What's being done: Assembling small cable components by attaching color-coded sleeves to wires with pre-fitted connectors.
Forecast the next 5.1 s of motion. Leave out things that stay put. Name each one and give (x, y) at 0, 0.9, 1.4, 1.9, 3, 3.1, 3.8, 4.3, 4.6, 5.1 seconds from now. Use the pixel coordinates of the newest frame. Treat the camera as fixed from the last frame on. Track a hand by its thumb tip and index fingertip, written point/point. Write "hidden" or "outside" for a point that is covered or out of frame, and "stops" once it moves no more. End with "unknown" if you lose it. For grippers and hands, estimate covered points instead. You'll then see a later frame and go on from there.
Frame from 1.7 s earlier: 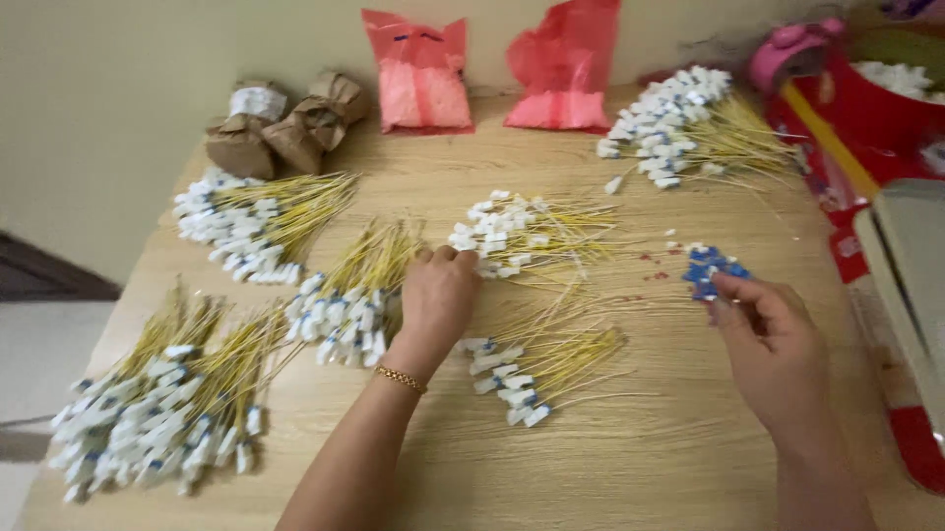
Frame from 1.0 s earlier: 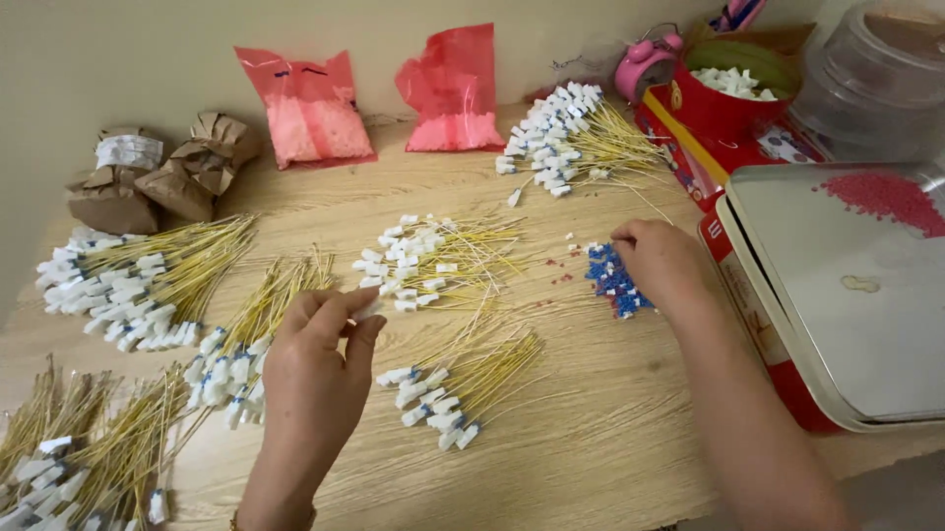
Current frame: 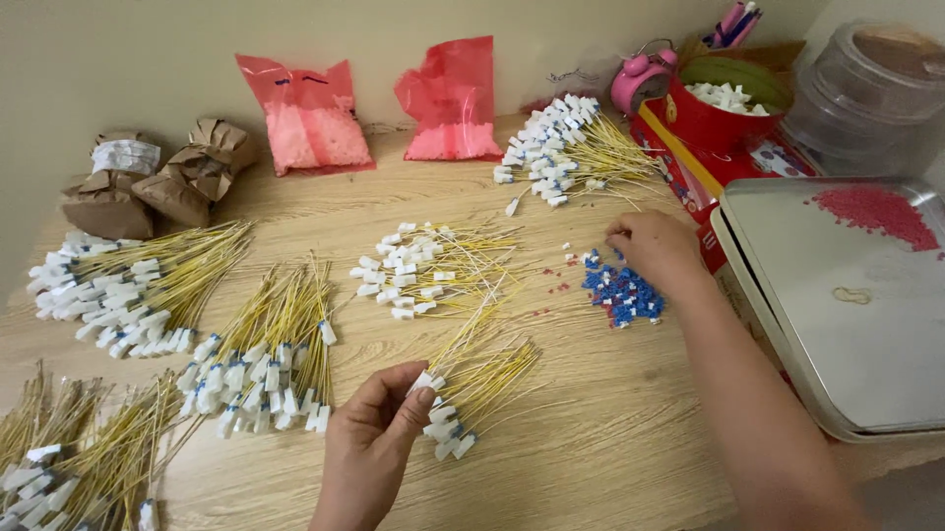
yellow wire with white connector: hidden hidden hidden hidden hidden hidden (388, 342) (417, 344) (426, 347) (419, 344)
small blue sleeve: hidden (485, 330) (439, 360) (438, 363) hidden hidden hidden hidden hidden hidden
left hand: (428, 398)/(429, 375) (437, 382)/(432, 352) (447, 385)/(445, 367) (445, 386)/(442, 366) (410, 335)/(403, 328) (408, 336)/(402, 332) (387, 356)/(391, 331) (425, 355)/(430, 335) (434, 362)/(439, 340) (424, 358)/(435, 338)
right hand: (612, 241)/(614, 240) (493, 341)/(489, 331) (450, 371)/(438, 363) (455, 389)/(436, 367) (657, 255)/(656, 248) (632, 250)/(641, 249) (623, 228)/(628, 224) (429, 348)/(420, 336) (443, 352)/(432, 338) (436, 370)/(418, 342)

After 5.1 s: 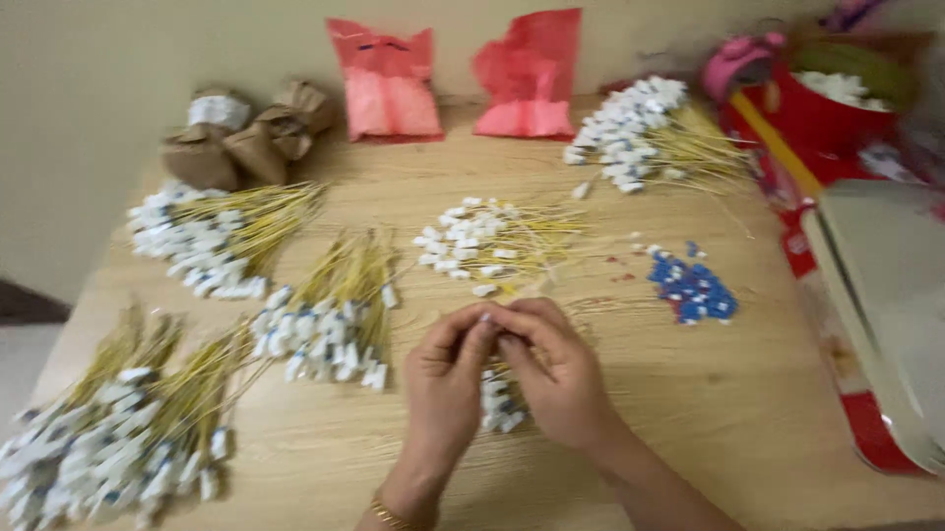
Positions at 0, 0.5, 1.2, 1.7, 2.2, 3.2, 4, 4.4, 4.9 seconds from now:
yellow wire with white connector: (483, 289) (483, 289) (486, 291) (503, 329) (512, 336) (526, 327) (511, 326) hidden hidden
small blue sleeve: hidden hidden hidden (507, 316) (514, 329) (530, 321) (517, 322) hidden hidden
left hand: (489, 331)/(501, 314) (463, 350)/(465, 332) (487, 299)/(481, 298) (503, 349)/(512, 327) (512, 353)/(521, 327) (527, 342)/(540, 321) (507, 338)/(514, 320) (458, 332)/(460, 313) (489, 279)/(478, 270)
right hand: (501, 344)/(486, 315) (704, 247)/(709, 250) (643, 262)/(642, 257) (515, 328)/(508, 315) (520, 344)/(510, 328) (538, 348)/(524, 319) (554, 324)/(540, 305) (688, 245)/(704, 251) (691, 232)/(699, 237)

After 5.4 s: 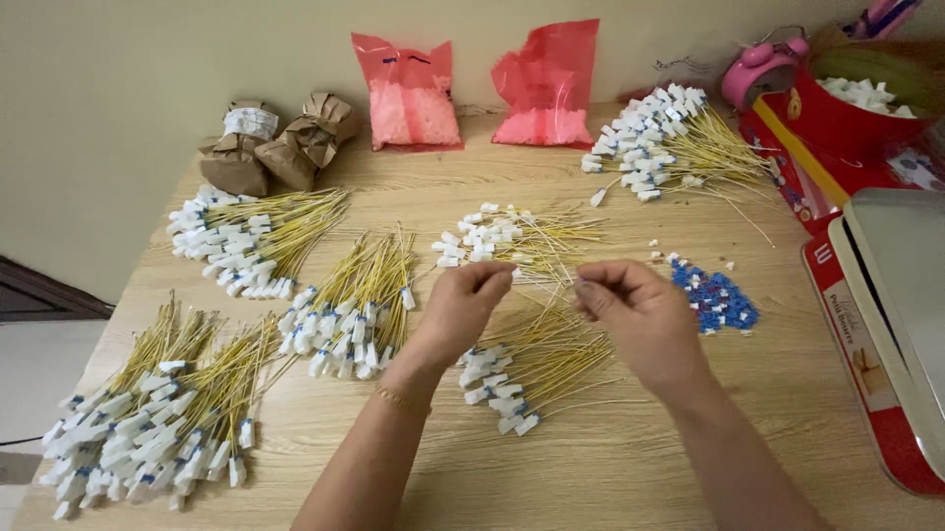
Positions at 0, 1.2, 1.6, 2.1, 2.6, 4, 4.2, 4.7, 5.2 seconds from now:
yellow wire with white connector: (517, 274) (522, 336) (529, 334) (488, 341) hidden hidden hidden hidden hidden
yellow wire with white connector: hidden hidden hidden hidden (476, 285) (504, 339) (508, 345) stops
small blue sleeve: (577, 280) (528, 328) (536, 327) (494, 338) hidden hidden hidden hidden hidden
left hand: (513, 283)/(518, 273) (528, 353)/(532, 327) (536, 351)/(541, 325) (490, 346)/(493, 329) (472, 299)/(476, 282) (508, 354)/(515, 326) (514, 362)/(523, 336) stops
right hand: (582, 290)/(579, 275) (540, 357)/(526, 327) (546, 363)/(535, 322) (672, 286)/(661, 269) (670, 268)/(680, 269) (523, 341)/(516, 329) (518, 343)/(513, 333) (532, 356)/(517, 343) (522, 367)/(510, 344)

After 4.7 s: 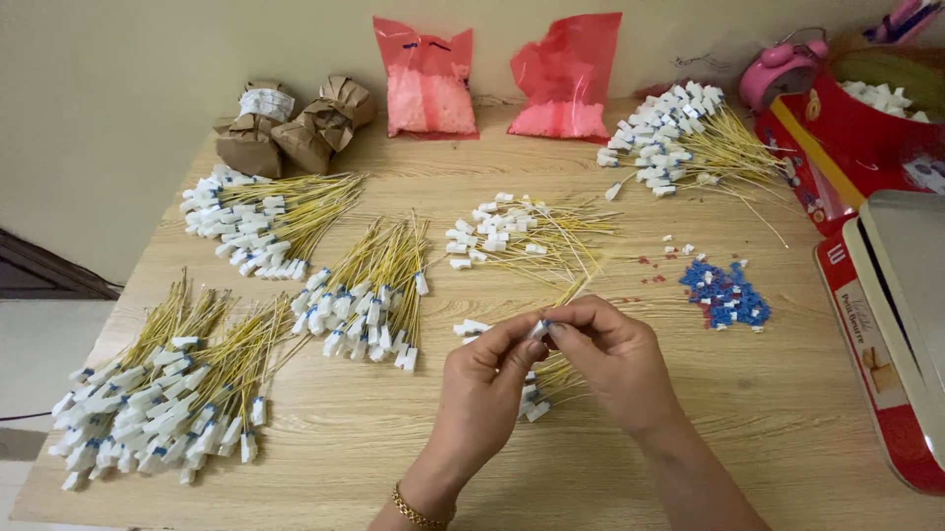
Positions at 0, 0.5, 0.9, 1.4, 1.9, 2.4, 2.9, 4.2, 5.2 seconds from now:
yellow wire with white connector: hidden hidden hidden hidden hidden (506, 310) (522, 304) (537, 313) (538, 303)
small blue sleeve: hidden hidden hidden hidden hidden hidden (592, 297) (541, 309) (541, 301)
left hand: (540, 349)/(551, 321) (539, 343)/(549, 316) (523, 331)/(534, 307) (478, 285)/(479, 270) (474, 276)/(477, 269) (508, 320)/(519, 304) (526, 314)/(527, 293) (541, 325)/(549, 303) (538, 316)/(550, 300)
right hand: (558, 335)/(543, 322) (548, 346)/(537, 322) (547, 352)/(530, 310) (685, 278)/(688, 269) (697, 260)/(702, 266) (688, 275)/(694, 282) (598, 303)/(591, 290) (549, 320)/(542, 306) (549, 316)/(538, 301)

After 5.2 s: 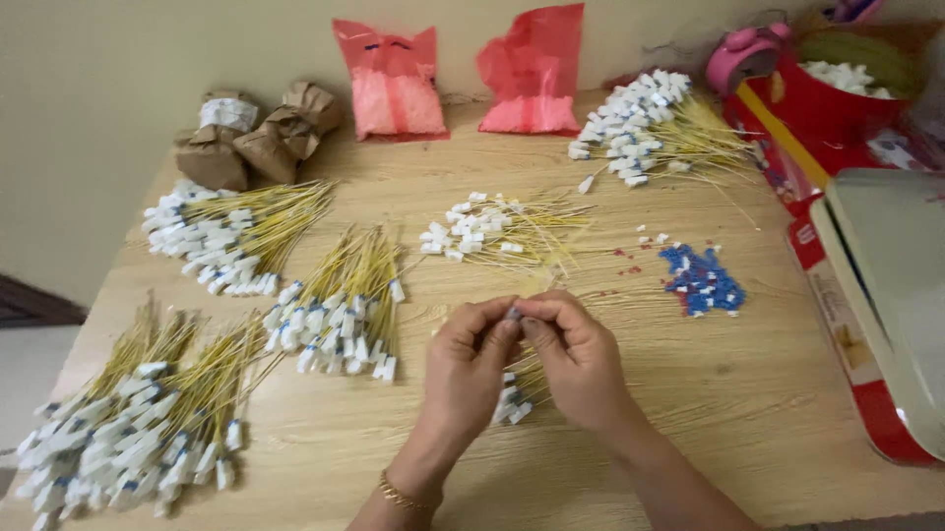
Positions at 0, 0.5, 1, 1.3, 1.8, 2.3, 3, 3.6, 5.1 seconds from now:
yellow wire with white connector: hidden hidden hidden hidden (482, 255) (480, 270) (493, 302) (491, 310) hidden
small blue sleeve: hidden hidden hidden hidden (582, 268) (525, 275) (501, 292) (499, 304) hidden
left hand: (514, 327)/(525, 309) (475, 310)/(481, 301) (451, 263)/(453, 257) (458, 259)/(452, 254) (480, 267)/(473, 255) (492, 282)/(486, 271) (504, 310)/(503, 288) (507, 316)/(503, 294) (508, 272)/(506, 253)
right hand: (524, 327)/(512, 313) (674, 245)/(675, 243) (662, 240)/(666, 249) (671, 237)/(674, 238) (579, 270)/(581, 259) (534, 278)/(527, 274) (507, 292)/(501, 283) (515, 320)/(500, 300) (641, 283)/(646, 281)

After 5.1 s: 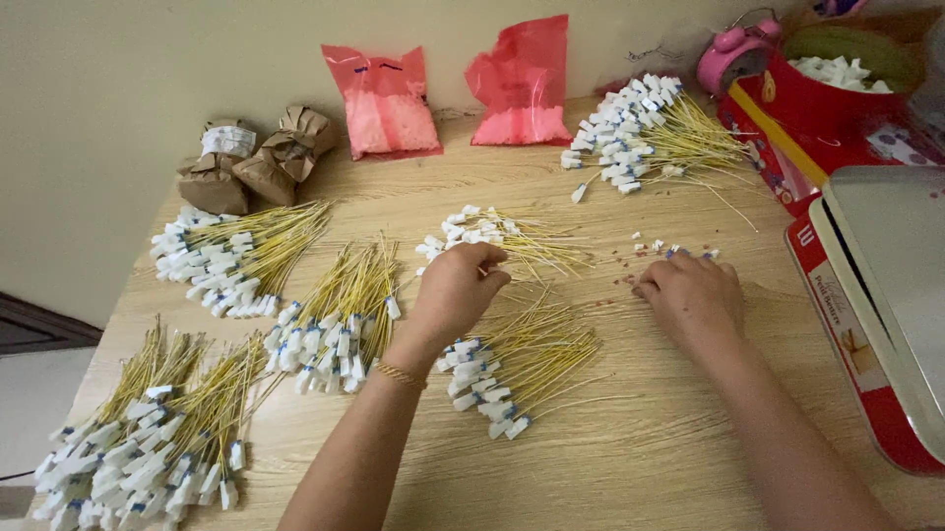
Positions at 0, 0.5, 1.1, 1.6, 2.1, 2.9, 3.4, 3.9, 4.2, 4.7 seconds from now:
yellow wire with white connector: (492, 267) (503, 318) (522, 332) (515, 325) (454, 357) hidden hidden hidden hidden hidden
yellow wire with white connector: hidden hidden hidden hidden hidden hidden (455, 312) (487, 312) (503, 324) (509, 330)
left hand: (503, 284)/(502, 265) (510, 328)/(510, 311) (539, 348)/(534, 320) (527, 335)/(524, 311) (454, 378)/(454, 353) (444, 289)/(442, 285) (456, 319)/(462, 319) (484, 318)/(489, 306) (509, 335)/(510, 319) (518, 343)/(518, 322)
right hand: (642, 289)/(649, 286) (530, 329)/(534, 314) (533, 327)/(532, 320) (535, 335)/(518, 308) (703, 276)/(698, 267) (681, 261)/(692, 260) (620, 291)/(613, 275) (555, 305)/(545, 301) (543, 327)/(537, 315) (535, 325)/(521, 317)

